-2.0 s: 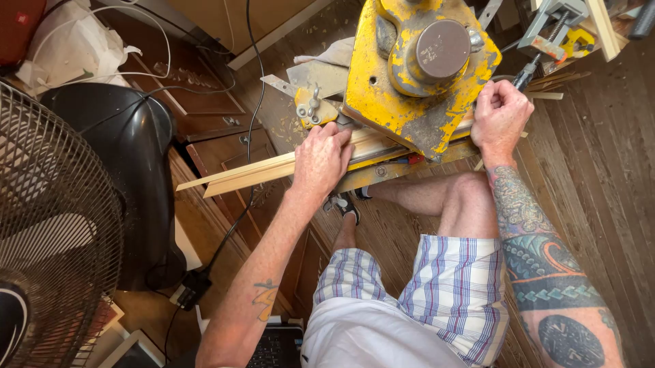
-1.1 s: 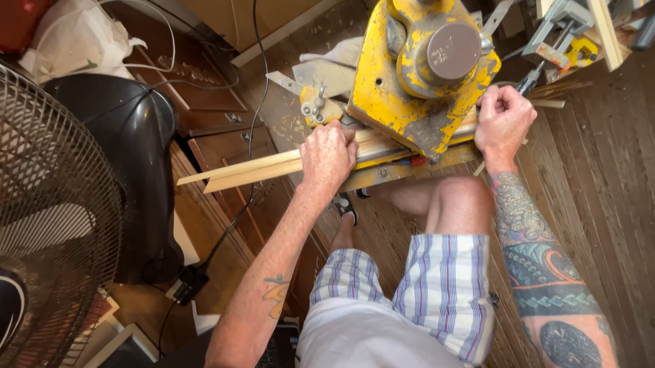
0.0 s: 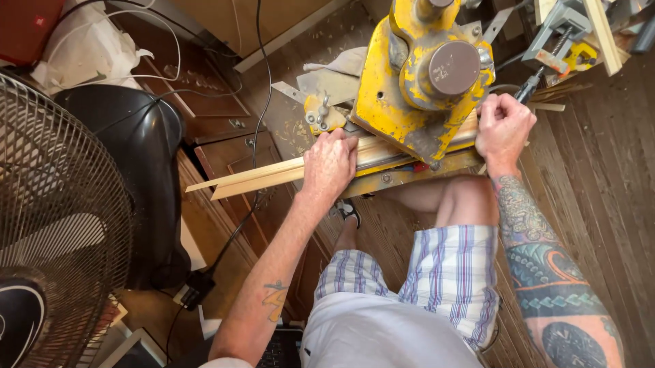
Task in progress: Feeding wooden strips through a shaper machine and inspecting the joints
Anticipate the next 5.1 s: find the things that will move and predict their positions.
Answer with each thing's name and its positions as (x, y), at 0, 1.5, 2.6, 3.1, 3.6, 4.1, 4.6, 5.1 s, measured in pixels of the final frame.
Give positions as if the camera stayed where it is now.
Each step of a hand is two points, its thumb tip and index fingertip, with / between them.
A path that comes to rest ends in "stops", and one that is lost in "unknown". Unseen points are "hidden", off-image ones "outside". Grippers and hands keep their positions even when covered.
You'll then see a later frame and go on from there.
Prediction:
right hand: (490, 96)/(482, 112) (494, 97)/(490, 120) (491, 93)/(482, 113) (493, 94)/(494, 122) (492, 94)/(492, 121) (489, 98)/(479, 117) (490, 97)/(482, 115) (496, 97)/(486, 117)

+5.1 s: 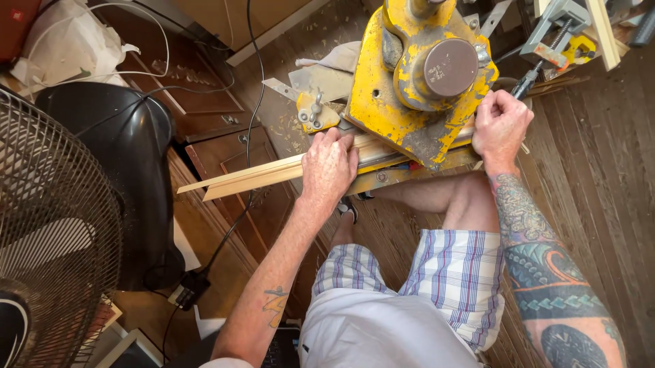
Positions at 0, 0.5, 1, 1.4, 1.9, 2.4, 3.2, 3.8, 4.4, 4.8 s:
left hand: (356, 152)/(352, 144) (354, 152)/(351, 145) (352, 147)/(345, 149) (354, 149)/(344, 151) (353, 148)/(344, 152) (353, 147)/(345, 152) (353, 145)/(343, 150) (353, 147)/(343, 152) stops
right hand: (490, 92)/(481, 112) (490, 92)/(482, 112) (488, 95)/(493, 120) stops

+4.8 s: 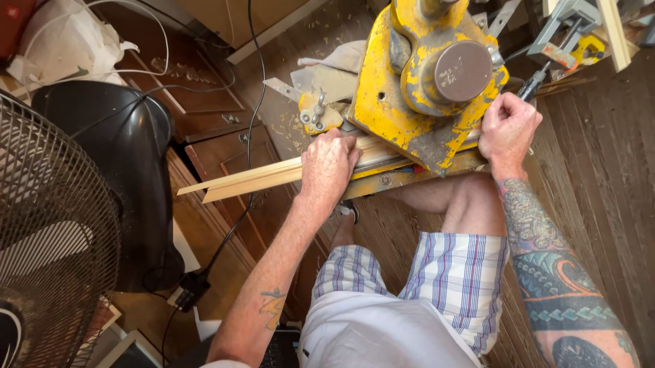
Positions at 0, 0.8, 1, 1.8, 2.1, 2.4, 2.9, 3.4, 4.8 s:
left hand: (356, 150)/(345, 157) (355, 145)/(348, 153) (348, 142)/(347, 155) (358, 146)/(349, 150) (358, 146)/(350, 151) (358, 145)/(350, 152) (357, 145)/(349, 152) (357, 146)/(349, 150) (349, 153)/(350, 144)

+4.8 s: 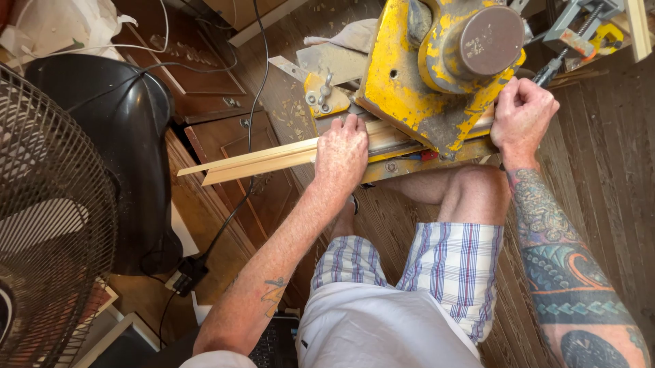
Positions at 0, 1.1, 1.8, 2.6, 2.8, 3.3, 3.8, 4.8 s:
right hand: (515, 81)/(520, 113) (514, 80)/(507, 110) (511, 80)/(510, 113) (512, 81)/(517, 113) (511, 84)/(516, 111) (509, 85)/(511, 111) (500, 87)/(502, 108) (506, 80)/(498, 101)

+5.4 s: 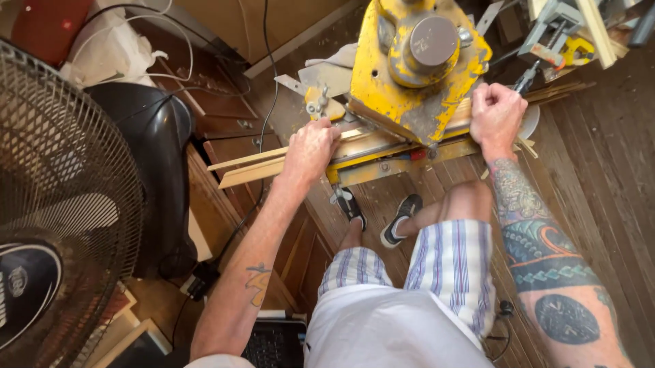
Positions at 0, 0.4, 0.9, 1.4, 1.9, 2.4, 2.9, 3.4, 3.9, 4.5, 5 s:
thin wooden strip: (283, 151) (302, 216) (296, 205) (397, 252) (511, 224) (507, 203) (540, 192) hidden hidden outside outside
wide mitred wooden moulding: (351, 146) (347, 145) (344, 144) (335, 147) stops
pale rebated wooden strip: (594, 22) (594, 22) (594, 22) (594, 22) outside outside outside hidden outside outside outside
left hand: (337, 144)/(337, 143) (359, 189)/(361, 185) (351, 185)/(354, 171) (448, 229)/(455, 212) (521, 219)/(518, 191) (528, 172)/(500, 131) outside unknown
right hand: (483, 86)/(479, 109) (479, 87)/(475, 108) (476, 89)/(473, 106) (535, 196)/(514, 164) (595, 5)/outside (600, 2)/outside outside outside (589, 85)/outside (492, 90)/(527, 17) (481, 88)/(500, 43)

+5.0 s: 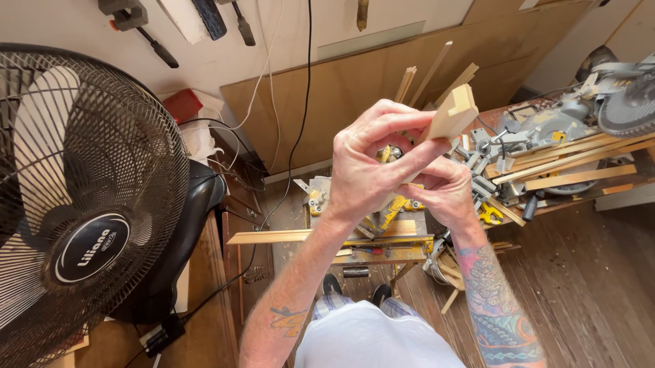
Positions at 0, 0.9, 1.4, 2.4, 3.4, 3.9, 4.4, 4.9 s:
thin wooden strip: (418, 151) (398, 148) (505, 198) (584, 296) (572, 301) (573, 304) (633, 209) (576, 160)
pale rebated wooden strip: (440, 133) (407, 139) (588, 264) outside (652, 321) (654, 324) outside (602, 173)
left hand: (446, 147)/(435, 114) (413, 141)/(414, 119) (495, 152)/(493, 160) (521, 168)/(522, 161) (548, 156)/(546, 150) (536, 153)/(535, 155) (553, 160)/(554, 153) (533, 198)/(530, 197)
right hand: (396, 190)/(403, 172) (381, 190)/(387, 174) (507, 281)/(499, 278) (581, 324)/(575, 320) (573, 331)/(570, 325) (575, 333)/(571, 328) (621, 225)/(617, 226) (585, 149)/(575, 162)

